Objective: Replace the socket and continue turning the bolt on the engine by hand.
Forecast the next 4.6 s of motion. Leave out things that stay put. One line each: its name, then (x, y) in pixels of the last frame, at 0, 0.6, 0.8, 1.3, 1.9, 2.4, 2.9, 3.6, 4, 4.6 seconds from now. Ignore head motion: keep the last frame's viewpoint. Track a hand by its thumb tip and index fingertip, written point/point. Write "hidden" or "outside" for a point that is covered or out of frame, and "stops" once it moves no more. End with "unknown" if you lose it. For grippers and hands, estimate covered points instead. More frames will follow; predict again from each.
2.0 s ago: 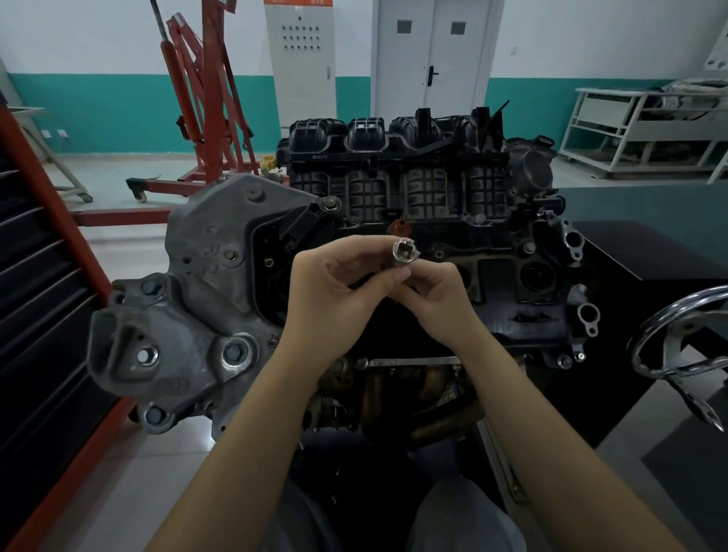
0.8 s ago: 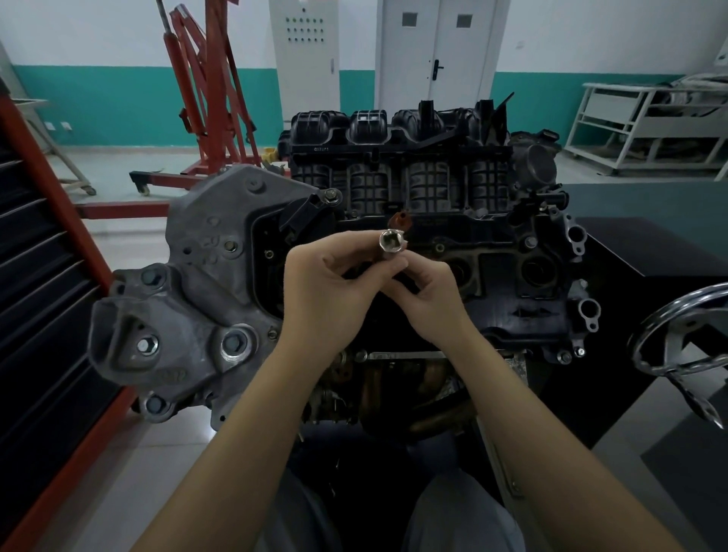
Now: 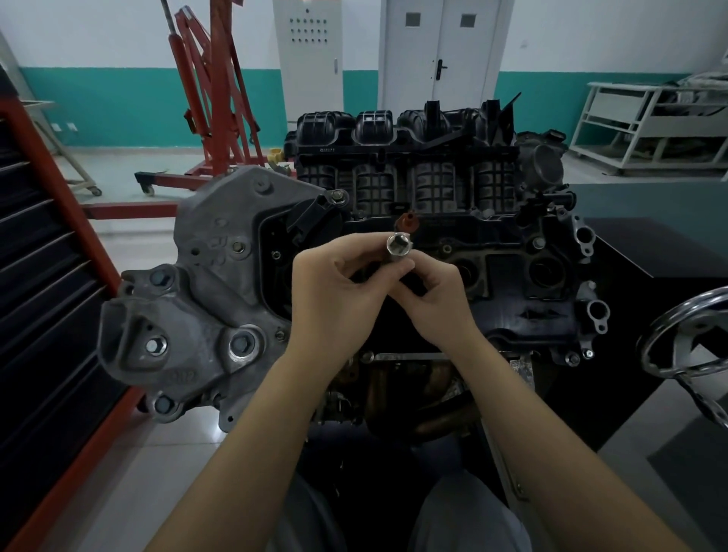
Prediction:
chrome socket with extension bar: (398, 246) (394, 243) (393, 245) (384, 248) (392, 248) (393, 240) (391, 257) (402, 255) (401, 264) (401, 257)
left hand: (405, 263)/(406, 232) (406, 264)/(402, 235) (409, 260)/(408, 224) (405, 263)/(406, 231) (408, 264)/(404, 235) (404, 262)/(407, 234) (421, 264)/(420, 226) (421, 269)/(417, 236) (429, 275)/(422, 245) (422, 269)/(427, 222)

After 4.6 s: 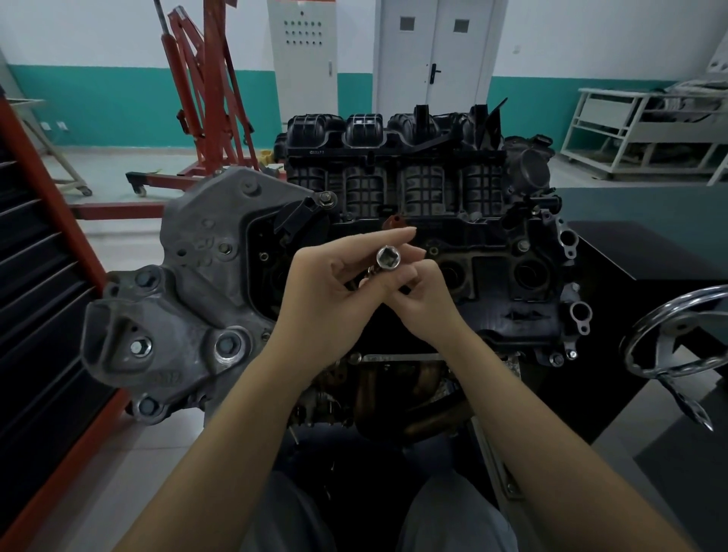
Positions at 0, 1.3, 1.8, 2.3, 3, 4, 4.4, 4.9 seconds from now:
left hand: (405, 271)/(410, 224) (406, 276)/(409, 225) (413, 282)/(407, 238) (417, 278)/(403, 233) (410, 277)/(415, 229) (412, 277)/(403, 244) (410, 275)/(409, 236) (414, 278)/(402, 241)

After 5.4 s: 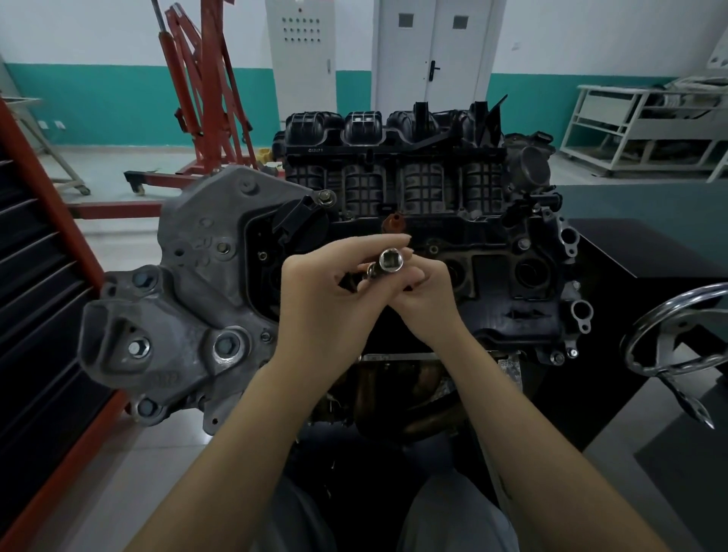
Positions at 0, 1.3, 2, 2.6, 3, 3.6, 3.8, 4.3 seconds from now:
left hand: (414, 270)/(404, 231) (410, 270)/(408, 229) (421, 279)/(409, 236) (408, 275)/(409, 234) stops

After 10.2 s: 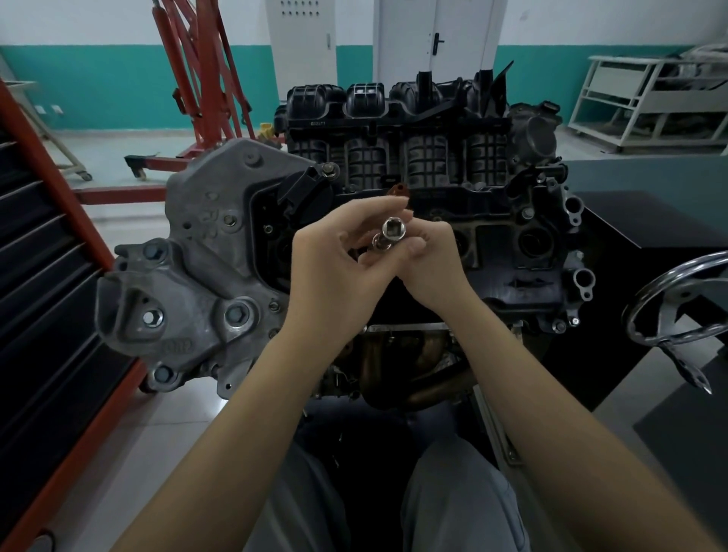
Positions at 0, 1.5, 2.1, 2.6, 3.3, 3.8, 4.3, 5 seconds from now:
left hand: (413, 243)/(405, 199) (407, 246)/(406, 200) (417, 245)/(405, 206) (405, 238)/(398, 202) (410, 236)/(401, 197) (400, 237)/(396, 193) (399, 244)/(406, 200) (404, 238)/(399, 202)

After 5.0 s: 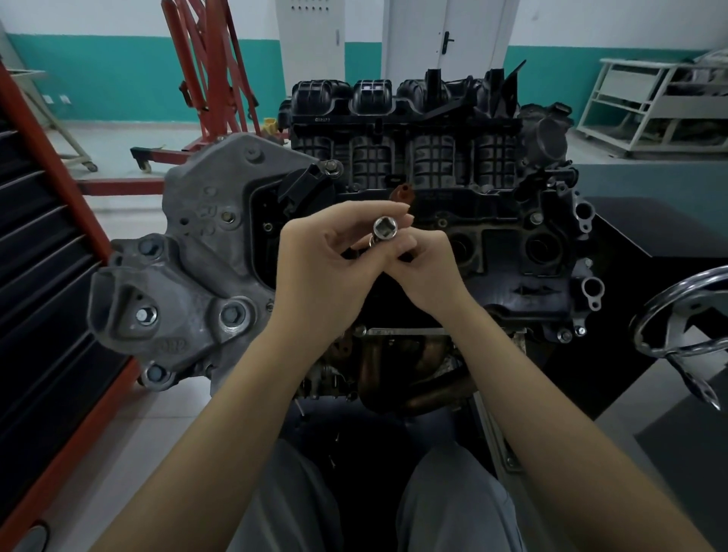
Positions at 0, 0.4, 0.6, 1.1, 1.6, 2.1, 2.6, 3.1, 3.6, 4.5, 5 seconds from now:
chrome socket with extension bar: (383, 230) (388, 233) (392, 230) (401, 238) (387, 236) (389, 242) (389, 235) (381, 238) stops
left hand: (408, 242)/(404, 204) (415, 248)/(404, 207) (403, 248)/(406, 197) (411, 259)/(414, 207) (412, 251)/(408, 198) (421, 252)/(410, 210) (414, 244)/(402, 210) (409, 245)/(400, 207) (403, 251)/(403, 205) (399, 248)/(407, 204) (408, 253)/(405, 212)
right hand: (365, 246)/(357, 233) (365, 250)/(362, 243) (369, 248)/(357, 248) (370, 254)/(368, 241) (369, 255)/(367, 242) (366, 253)/(361, 244) (366, 251)/(366, 238) (367, 254)/(364, 237) (368, 251)/(364, 239) (371, 250)/(370, 229) (370, 253)/(366, 236)

